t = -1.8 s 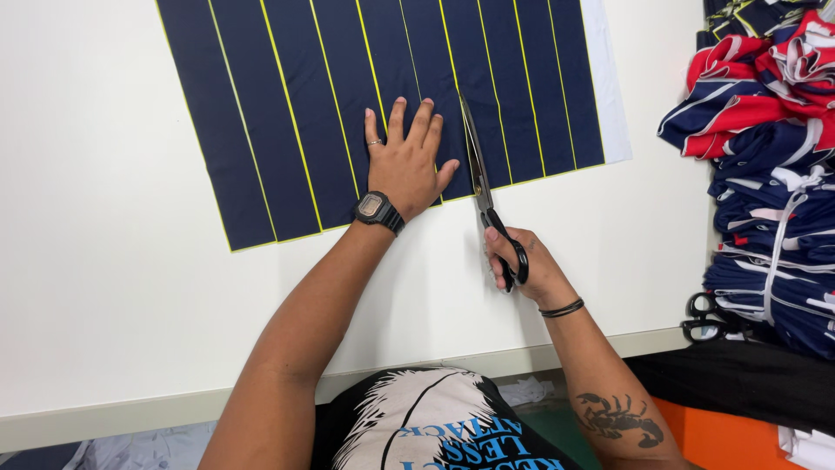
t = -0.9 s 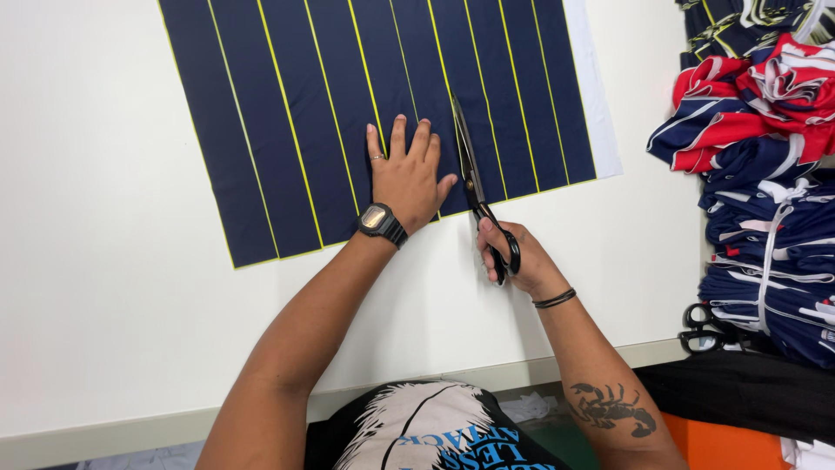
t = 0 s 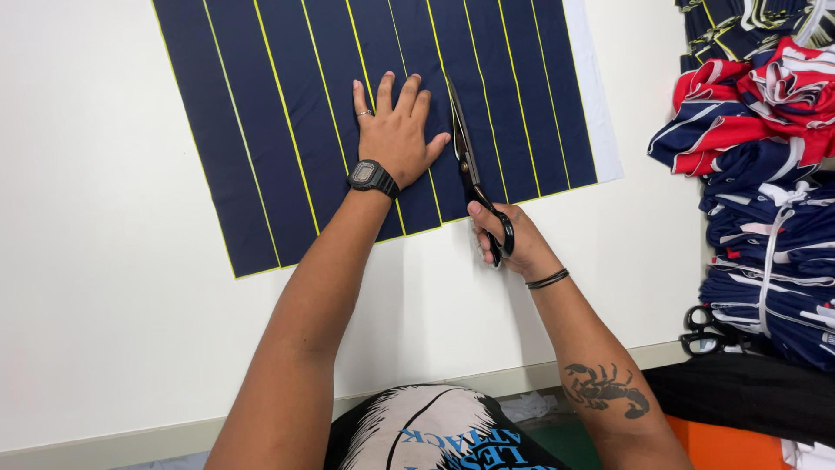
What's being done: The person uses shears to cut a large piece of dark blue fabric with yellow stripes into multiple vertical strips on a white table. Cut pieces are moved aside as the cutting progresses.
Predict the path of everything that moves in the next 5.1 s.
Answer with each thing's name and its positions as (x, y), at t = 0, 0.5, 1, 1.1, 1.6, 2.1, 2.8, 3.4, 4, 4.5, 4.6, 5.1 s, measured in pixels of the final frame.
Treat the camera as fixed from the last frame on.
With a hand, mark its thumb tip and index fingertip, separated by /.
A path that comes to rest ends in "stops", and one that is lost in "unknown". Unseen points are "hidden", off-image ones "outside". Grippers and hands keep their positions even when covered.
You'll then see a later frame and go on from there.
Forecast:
large black-handled tailor's shears: (468, 172) (468, 156) (464, 152) (465, 145) (462, 128) (458, 111) (457, 103) (451, 82) (450, 68) (446, 63) (445, 55) (440, 42)
left hand: (445, 138)/(423, 92) (445, 139)/(424, 93) (442, 104)/(424, 65) (437, 86)/(421, 48) (432, 89)/(417, 53) (432, 90)/(417, 54) (438, 49)/outside (430, 60)/(405, 5) stops
right hand: (473, 200)/(478, 230) (478, 174)/(474, 212) (477, 170)/(472, 210) (478, 164)/(472, 205) (469, 149)/(470, 188) (468, 129)/(466, 170) (467, 118)/(467, 164) (466, 97)/(460, 145) (462, 82)/(459, 132) (450, 78)/(457, 121) (453, 70)/(456, 119) (446, 56)/(452, 105)

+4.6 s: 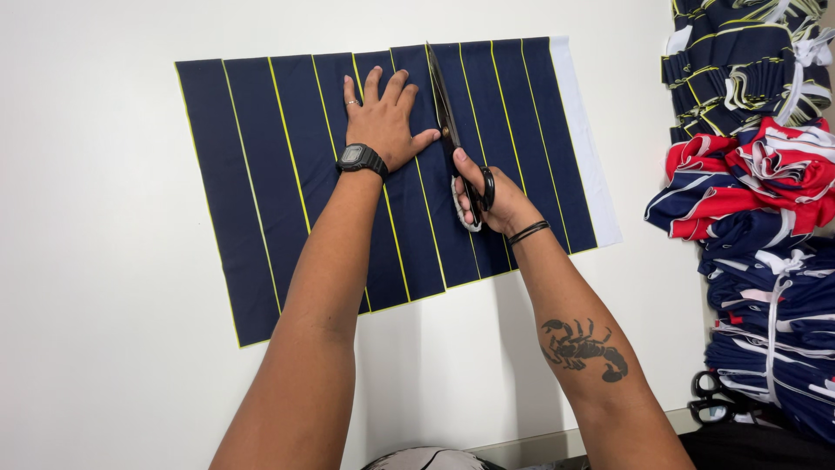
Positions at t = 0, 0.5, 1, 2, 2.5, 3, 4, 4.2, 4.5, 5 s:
large black-handled tailor's shears: (450, 136) (445, 124) (442, 120) (576, 364) (533, 336) (532, 335) (527, 323) (525, 322) (528, 316) (523, 304)
left hand: (436, 137)/(413, 88) (438, 136)/(413, 87) (437, 135)/(411, 86) (499, 234)/(491, 230) (488, 273)/(486, 263) stops
right hand: (457, 150)/(460, 191) (451, 137)/(457, 178) (452, 134)/(453, 177) (587, 408)/(569, 421) (545, 374)/(538, 393) (545, 371)/(537, 392) (539, 356)/(533, 378) (530, 358)/(534, 380) (540, 350)/(532, 373) (528, 337)/(531, 358)

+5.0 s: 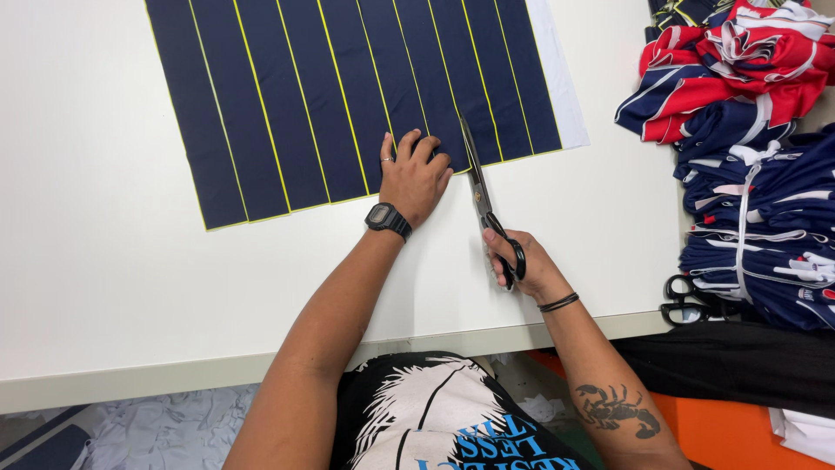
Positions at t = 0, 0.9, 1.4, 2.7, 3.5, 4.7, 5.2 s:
large black-handled tailor's shears: (481, 200) (479, 183) (477, 167) (471, 148) (467, 128) (458, 109) (455, 89)
left hand: (449, 172)/(445, 164) (449, 171)/(444, 165) (449, 172)/(445, 163) (443, 130)/(434, 114) (443, 129)/(433, 118) (433, 86)/(424, 63) (433, 85)/(424, 63)
right hand: (485, 229)/(492, 255) (482, 209)/(490, 236) (485, 189)/(485, 221) (481, 166)/(481, 200) (473, 142)/(475, 179) (458, 128)/(469, 161) (461, 105)/(466, 144)

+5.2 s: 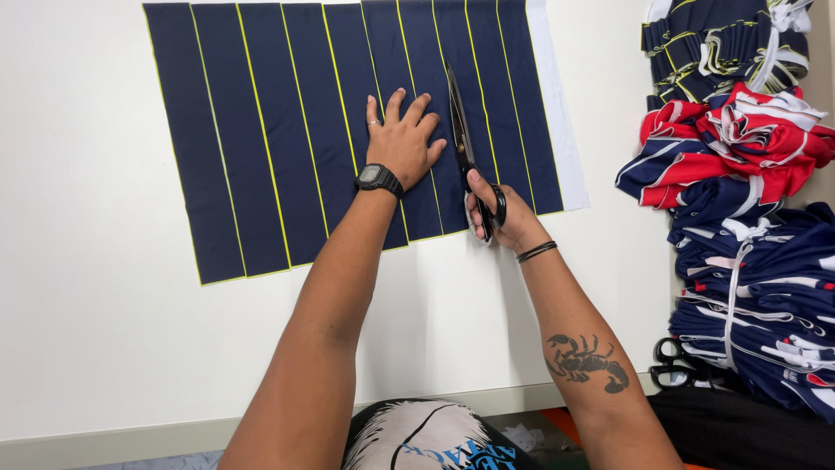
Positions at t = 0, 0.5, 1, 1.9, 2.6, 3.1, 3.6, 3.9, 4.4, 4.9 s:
large black-handled tailor's shears: (466, 154) (464, 146) (461, 132) (457, 116) (456, 99) (455, 91) (452, 82) (452, 80) (450, 71) (525, 201)
left hand: (442, 143)/(434, 121) (440, 110)/(432, 82) (439, 111)/(430, 81) stops
right hand: (471, 171)/(472, 207) (471, 163)/(471, 200) (464, 148)/(466, 185) (461, 132)/(465, 169) (462, 112)/(465, 154) (459, 103)/(463, 143) (452, 98)/(462, 133) (455, 94)/(461, 133) (451, 85)/(460, 124) (521, 252)/(523, 258)

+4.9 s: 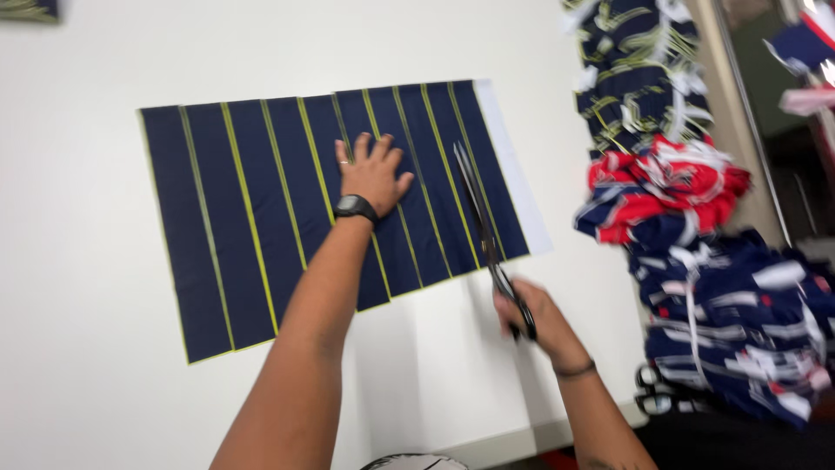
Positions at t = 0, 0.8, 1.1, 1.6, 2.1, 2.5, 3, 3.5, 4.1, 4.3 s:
large black-handled tailor's shears: (492, 251) (509, 337) (503, 326) (500, 327) (497, 310) (493, 307) (491, 292) (489, 281) (487, 272) (484, 262)
left hand: (410, 174)/(398, 149) (453, 276)/(454, 271) (453, 275)/(454, 270) (453, 275)/(453, 272) stops
right hand: (495, 298)/(498, 303) (525, 368)/(518, 387) (519, 358)/(512, 378) (508, 360)/(517, 382) (513, 338)/(507, 362) (500, 338)/(507, 360) (501, 316)/(500, 341) (502, 301)/(498, 328) (500, 291)/(497, 318) (497, 279)/(494, 307)

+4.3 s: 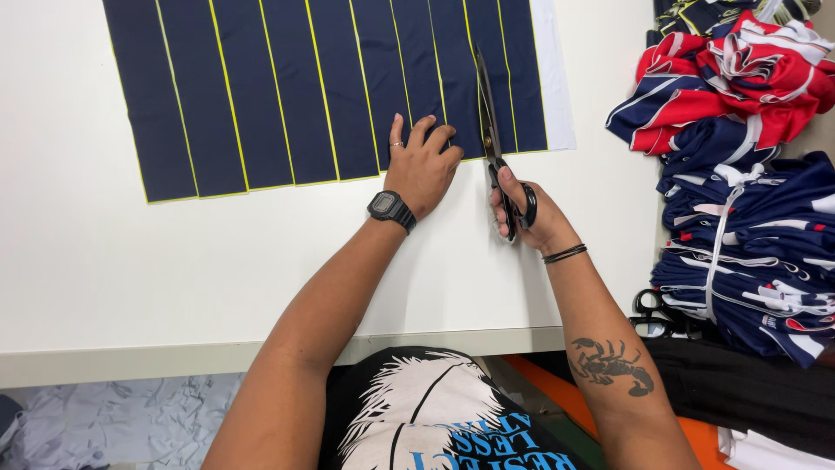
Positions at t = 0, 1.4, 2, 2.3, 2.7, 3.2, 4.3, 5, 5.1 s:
large black-handled tailor's shears: (492, 145) (487, 118) (484, 100) (484, 98) (483, 89) (479, 69) (475, 38) (470, 8) (471, 8)
left hand: (453, 162)/(454, 162) (460, 101)/(451, 83) (460, 101)/(450, 83) (461, 101)/(451, 83) (466, 48)/(456, 21) (456, 52)/(447, 22) (457, 53)/(447, 25) outside outside
right hand: (504, 166)/(495, 201) (497, 140)/(490, 176) (495, 117)/(489, 158) (485, 118)/(489, 154) (498, 103)/(490, 151) (486, 87)/(480, 133) (474, 54)/(480, 96) (480, 21)/(475, 76) (481, 22)/(475, 76)

